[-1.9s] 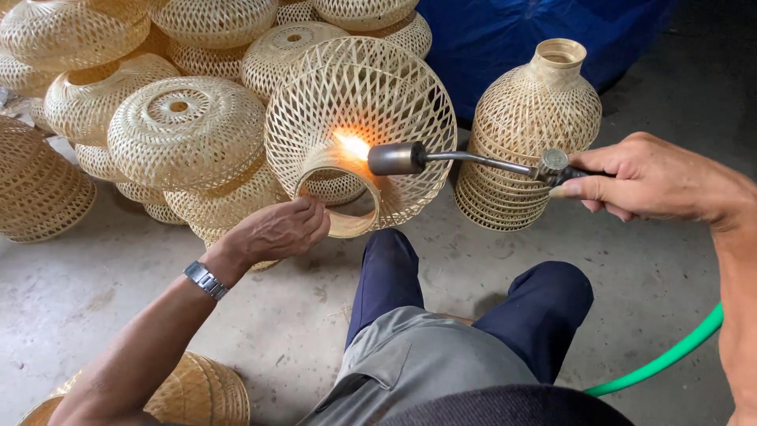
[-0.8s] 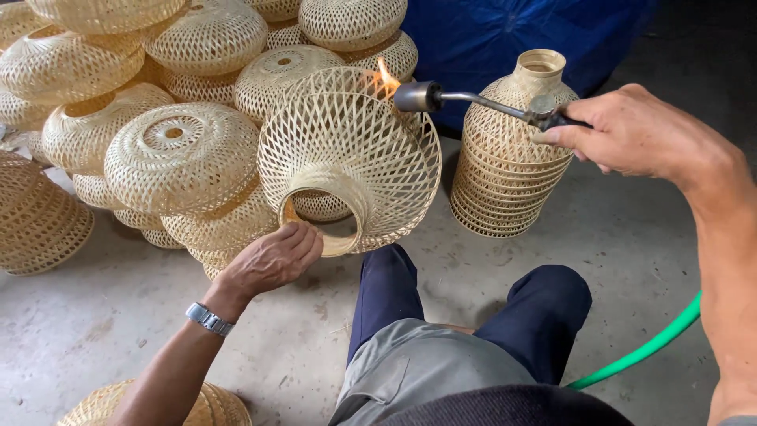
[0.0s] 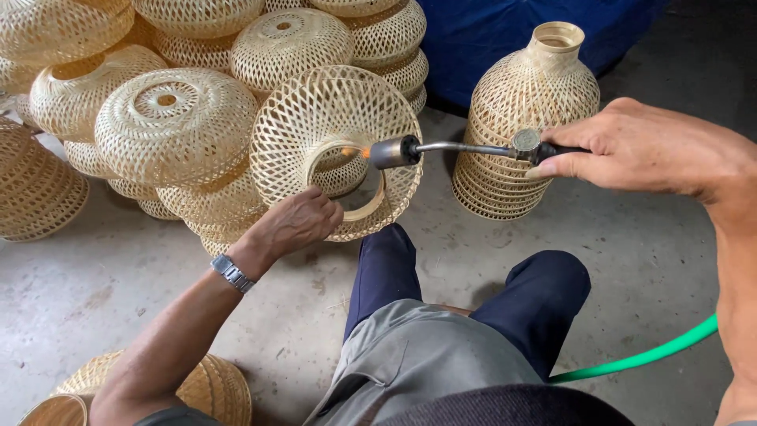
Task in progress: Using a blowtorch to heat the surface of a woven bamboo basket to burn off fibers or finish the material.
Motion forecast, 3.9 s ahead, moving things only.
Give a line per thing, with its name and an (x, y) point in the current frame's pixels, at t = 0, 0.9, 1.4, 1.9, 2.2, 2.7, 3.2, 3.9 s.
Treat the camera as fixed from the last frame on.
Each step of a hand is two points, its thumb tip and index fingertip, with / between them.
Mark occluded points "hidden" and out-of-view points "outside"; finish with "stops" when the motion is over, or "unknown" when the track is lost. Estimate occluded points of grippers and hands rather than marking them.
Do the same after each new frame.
funnel-shaped woven bamboo basket: (337, 148) (353, 143) (360, 193) (352, 191) (337, 183) (286, 147) (267, 128) (284, 125)
metal blowtorch with green hose: (475, 148) (551, 132) (475, 142) (502, 163) (501, 175) (495, 206) (491, 217) (470, 236)
left hand: (328, 218)/(324, 212) (290, 176)/(292, 176) (278, 196)/(290, 190) (289, 214)/(304, 205) (272, 201)/(285, 191) (240, 181)/(250, 173) (228, 185)/(233, 179) (223, 183)/(222, 181)
right hand: (546, 171)/(549, 141) (596, 191)/(589, 195) (521, 192)/(517, 178) (532, 211)/(533, 204) (533, 222)/(538, 220) (534, 243)/(547, 262) (533, 252)/(552, 271) (531, 273)/(538, 287)

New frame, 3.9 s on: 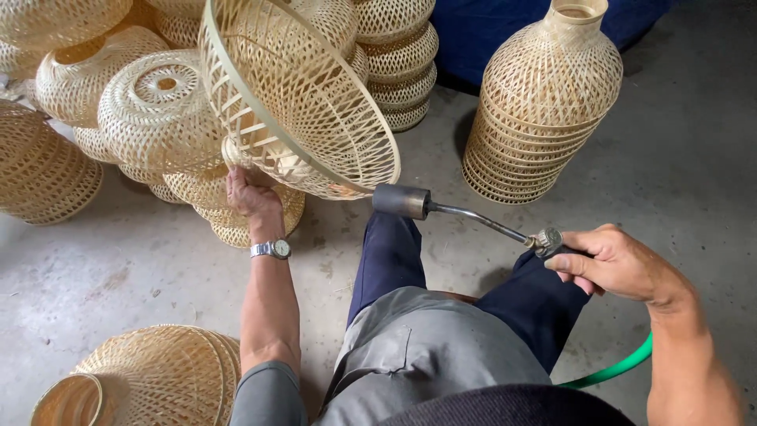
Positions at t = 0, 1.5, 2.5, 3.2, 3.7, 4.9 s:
funnel-shaped woven bamboo basket: (293, 106) (382, 178) (363, 186) (425, 218) (425, 187) (436, 138)
metal blowtorch with green hose: (485, 221) (497, 128) (509, 149) (541, 141) (537, 135) (443, 170)
left hand: (234, 167)/(233, 165) (305, 206)/(324, 197) (331, 219)/(337, 211) (293, 232)/(331, 214) (329, 213)/(322, 189) (338, 192)/(323, 163)
right hand: (550, 261)/(558, 275) (521, 180)/(520, 186) (516, 207)/(524, 202) (529, 199)/(536, 199) (541, 198)/(557, 178) (469, 222)/(474, 207)

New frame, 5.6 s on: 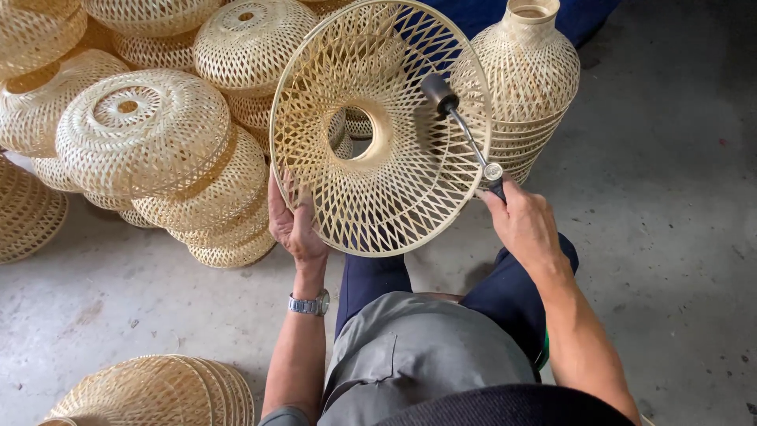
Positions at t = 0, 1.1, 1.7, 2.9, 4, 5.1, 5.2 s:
funnel-shaped woven bamboo basket: (378, 128) (373, 130) (357, 117) (372, 88) (386, 95) (408, 97) (408, 97)
metal blowtorch with green hose: (472, 142) (481, 134) (463, 164) (483, 136) (473, 140) (446, 128) (445, 128)
left hand: (305, 196)/(274, 165) (313, 208)/(275, 179) (305, 197)/(260, 172) (268, 138)/(245, 115) (284, 142)/(264, 119) (287, 151)/(270, 133) (285, 150)/(267, 132)
right hand: (485, 193)/(494, 182) (487, 189)/(501, 171) (482, 207)/(493, 197) (525, 176)/(547, 160) (514, 179)/(526, 156) (487, 163)/(489, 172) (484, 164)/(492, 177)

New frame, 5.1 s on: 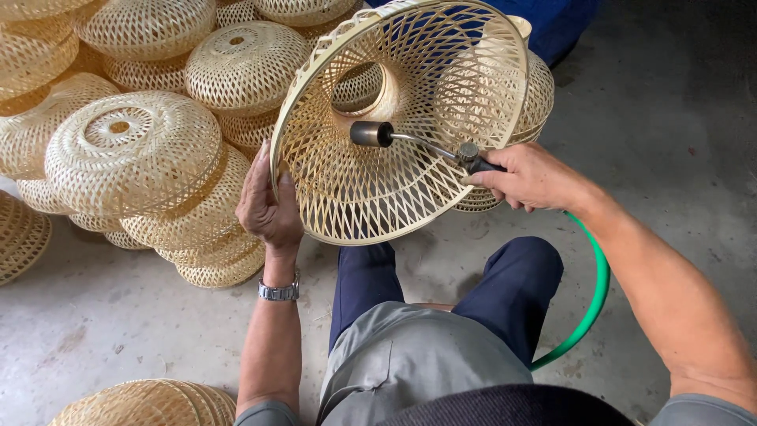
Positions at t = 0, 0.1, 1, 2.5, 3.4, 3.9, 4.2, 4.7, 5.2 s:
funnel-shaped woven bamboo basket: (396, 118) (396, 118) (387, 107) (387, 121) (379, 102) (356, 98) (359, 98) (343, 103) (344, 105)
metal blowtorch with green hose: (432, 146) (431, 146) (434, 123) (428, 139) (393, 194) (411, 203) (405, 198) (462, 172) (485, 157)
left hand: (282, 169)/(267, 152) (280, 168)/(264, 151) (275, 176)/(254, 158) (289, 182)/(267, 162) (268, 171)/(246, 156) (253, 167)/(229, 152) (255, 170)/(234, 155) (247, 175)/(223, 161) (253, 178)/(230, 164)
right hand: (471, 178)/(473, 186) (468, 179)/(476, 190) (462, 170)/(475, 144) (460, 184)/(472, 183) (442, 235)/(435, 210) (453, 244)/(452, 222) (444, 237)/(444, 211) (480, 219)/(489, 188) (499, 213)/(504, 190)

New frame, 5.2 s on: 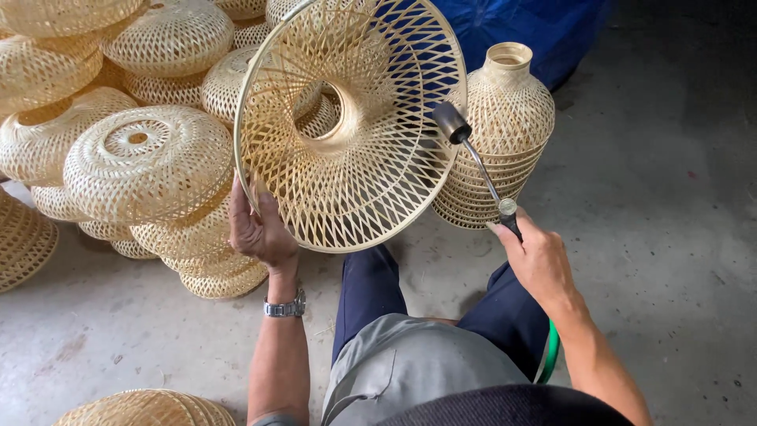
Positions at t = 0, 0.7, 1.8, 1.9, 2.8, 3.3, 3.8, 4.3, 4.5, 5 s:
funnel-shaped woven bamboo basket: (349, 121) (378, 147) (408, 166) (410, 167) (421, 170) (379, 148) (373, 127) (390, 133) (378, 129) (379, 124)
metal blowtorch with green hose: (484, 173) (480, 144) (450, 158) (447, 158) (414, 176) (475, 180) (475, 165) (464, 147) (471, 184) (460, 187)
left hand: (259, 189)/(237, 175) (284, 199)/(265, 182) (306, 207)/(292, 189) (308, 206)/(294, 189) (317, 207)/(305, 189) (287, 196)/(270, 178) (277, 179)/(262, 162) (292, 185)/(274, 165) (285, 180)/(267, 165) (280, 177)/(265, 162)
right hand: (497, 227)/(502, 205) (496, 201)/(504, 185) (473, 209)/(486, 186) (470, 207)/(481, 185) (443, 228)/(450, 202) (491, 228)/(500, 205) (488, 215)/(498, 193) (481, 202)/(495, 178) (492, 233)/(501, 212) (483, 232)/(490, 214)

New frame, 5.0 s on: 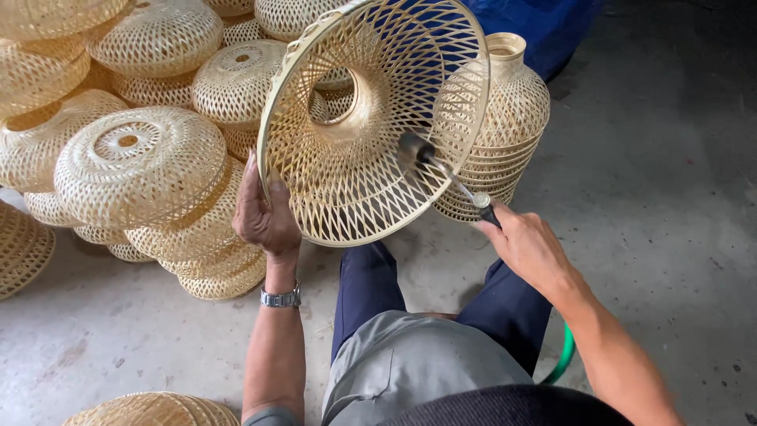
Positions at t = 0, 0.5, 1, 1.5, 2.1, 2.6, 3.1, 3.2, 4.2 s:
funnel-shaped woven bamboo basket: (370, 118) (366, 120) (361, 123) (374, 119) (387, 136) (385, 145) (374, 142) (381, 144) (373, 145)
metal blowtorch with green hose: (454, 180) (464, 181) (450, 204) (387, 211) (420, 147) (416, 155) (434, 164) (410, 181) (468, 187)
left hand: (272, 176)/(255, 161) (270, 179)/(253, 166) (270, 180)/(253, 166) (264, 189)/(244, 174) (272, 201)/(256, 182) (282, 206)/(266, 189) (281, 206)/(262, 190) (284, 204)/(266, 189) (281, 209)/(259, 193)
right hand: (479, 224)/(485, 206) (488, 227)/(498, 202) (479, 245)/(488, 235) (434, 259)/(424, 241) (449, 216)/(445, 205) (439, 212)/(442, 196) (452, 216)/(457, 200) (439, 225)/(444, 205) (482, 237)/(489, 215)

